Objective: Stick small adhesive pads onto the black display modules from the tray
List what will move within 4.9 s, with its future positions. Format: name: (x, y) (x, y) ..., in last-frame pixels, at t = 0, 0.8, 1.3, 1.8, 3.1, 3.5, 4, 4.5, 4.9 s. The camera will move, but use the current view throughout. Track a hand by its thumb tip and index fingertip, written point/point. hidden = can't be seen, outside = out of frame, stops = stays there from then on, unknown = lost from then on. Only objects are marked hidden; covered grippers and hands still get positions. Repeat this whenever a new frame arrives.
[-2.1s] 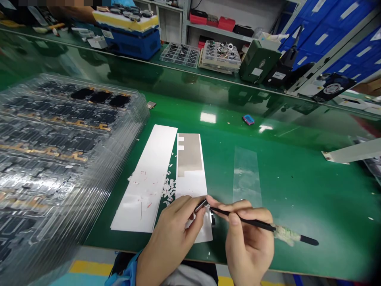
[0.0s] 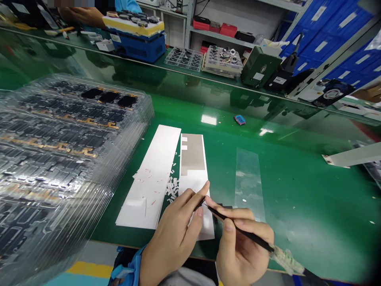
black tweezers with taped handle: (262, 242) (261, 237) (261, 241) (258, 240) (247, 119) (227, 160) (214, 220) (227, 243) (215, 229)
black display module: (201, 203) (200, 203) (200, 205) (199, 205) (242, 122) (253, 119) stops
black display module: (92, 94) (92, 94) (92, 94) (92, 94) (92, 94) (88, 91) (106, 96) (195, 205) (189, 201)
left hand: (201, 207)/(210, 181) (200, 208)/(210, 181) (198, 207)/(211, 180) (196, 207)/(209, 180) (104, 225)/(148, 189) (97, 92)/(94, 84) (114, 96)/(115, 98) (199, 204)/(202, 210) (194, 198)/(197, 203)
right hand: (229, 219)/(238, 225) (230, 217)/(237, 223) (229, 218)/(236, 226) (225, 217)/(230, 226) (244, 120)/(248, 118) (222, 158)/(222, 159) (213, 196)/(209, 199) (210, 212)/(205, 212) (204, 199)/(200, 195)

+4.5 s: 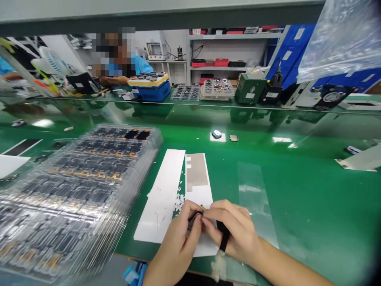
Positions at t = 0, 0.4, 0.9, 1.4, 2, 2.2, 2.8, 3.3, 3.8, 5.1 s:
black tweezers with taped handle: (223, 246) (216, 236) (220, 218) (224, 207) (222, 220) (221, 222) (219, 224) (233, 186) (220, 182) (227, 185)
black display module: (197, 215) (193, 213) (190, 213) (194, 215) (193, 216) (194, 216) (193, 214) (196, 215) (196, 204) (185, 200)
small gray adhesive pad: hidden hidden hidden hidden hidden hidden hidden hidden (195, 187) (191, 194)
left hand: (201, 214)/(204, 221) (197, 210)/(201, 216) (193, 208)/(196, 211) (196, 212)/(197, 214) (194, 212)/(197, 215) (194, 211)/(197, 216) (197, 209)/(198, 216) (197, 211)/(199, 216) (196, 206)/(200, 196) (187, 197)/(189, 198)
right hand: (209, 220)/(204, 219) (206, 209)/(201, 206) (211, 204)/(204, 205) (202, 209)/(205, 217) (200, 213)/(203, 221) (199, 211)/(202, 221) (196, 215)/(204, 221) (221, 186)/(213, 197) (206, 182)/(206, 186) (211, 187)/(218, 185)

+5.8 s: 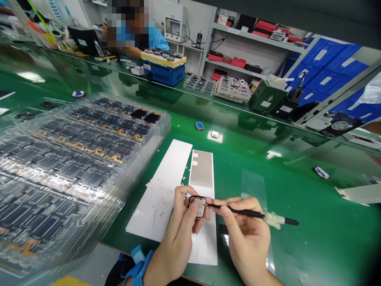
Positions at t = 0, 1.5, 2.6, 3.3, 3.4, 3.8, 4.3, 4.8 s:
black tweezers with taped handle: (252, 214) (269, 240) (273, 241) (274, 235) (281, 250) (278, 254) stops
black display module: (197, 207) (216, 229) (217, 235) (207, 217) (206, 215) (209, 211) stops
left hand: (195, 198)/(196, 200) (221, 229)/(219, 234) (223, 236)/(222, 240) (211, 217)/(222, 207) (211, 216)/(222, 201) (211, 217)/(217, 189) (209, 218)/(215, 188) (208, 215)/(215, 187)
right hand: (224, 208)/(231, 208) (247, 236)/(248, 234) (256, 236)/(260, 239) (238, 223)/(248, 227) (240, 226)/(250, 231) (236, 228)/(244, 235) (235, 226)/(242, 233) (235, 226)/(243, 231)

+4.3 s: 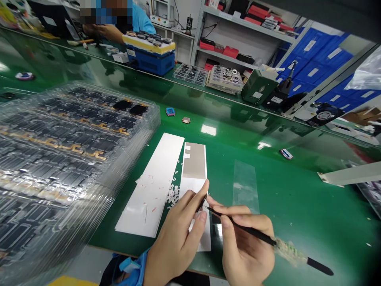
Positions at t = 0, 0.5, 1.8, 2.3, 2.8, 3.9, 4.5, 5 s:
black tweezers with taped handle: (267, 239) (265, 239) (264, 237) (263, 236) (261, 235) (262, 237) (262, 238) (206, 198)
black display module: (202, 203) (201, 201) (200, 202) (200, 202) (200, 201) (199, 205) (199, 204) (186, 196)
left hand: (202, 210)/(207, 181) (200, 207)/(207, 180) (202, 208)/(206, 179) (202, 208)/(206, 179) (200, 206)/(206, 178) (199, 208)/(211, 183) (201, 208)/(211, 184) (183, 190)/(191, 188)
right hand: (227, 216)/(233, 223) (227, 216)/(234, 221) (225, 216)/(233, 223) (225, 215)/(232, 221) (224, 215)/(231, 221) (223, 217)/(231, 223) (222, 218)/(227, 224) (193, 198)/(193, 203)

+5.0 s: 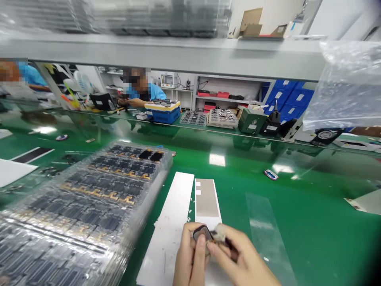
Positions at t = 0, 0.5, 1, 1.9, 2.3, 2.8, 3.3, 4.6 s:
black tweezers with taped handle: (221, 237) (249, 164) (220, 245) outside outside outside (229, 273) (239, 242)
black display module: (202, 235) (241, 168) (235, 168) stops
black display module: (145, 154) (145, 154) (145, 153) (204, 249) (202, 251) (204, 252) (198, 246) (208, 256)
left hand: (199, 229)/(206, 227) (176, 256)/(181, 230) (150, 152)/(148, 147) (207, 242)/(211, 251) (208, 247)/(211, 256) (209, 249)/(213, 255) (202, 241)/(206, 247) (214, 250)/(213, 255)
right hand: (209, 238)/(209, 245) (243, 166)/(247, 168) (227, 241)/(226, 248) (224, 254)/(220, 255) (220, 253)/(215, 249) (217, 250)/(209, 246) (219, 242)/(217, 249) (216, 246)/(217, 260)

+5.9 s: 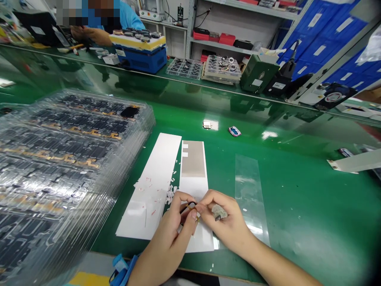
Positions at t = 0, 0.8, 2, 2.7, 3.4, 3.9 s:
black tweezers with taped handle: (218, 214) (245, 165) (248, 181) (248, 204) stops
black display module: (189, 211) (193, 203) (191, 200) (193, 205) stops
small gray adhesive pad: hidden hidden (204, 186) (195, 206) stops
left hand: (193, 208)/(195, 211) (197, 204)/(201, 201) (194, 192)/(195, 199) (188, 196)/(189, 197) stops
right hand: (197, 209)/(202, 217) (235, 166)/(221, 175) (229, 181)/(233, 180) (221, 203)/(224, 202) stops

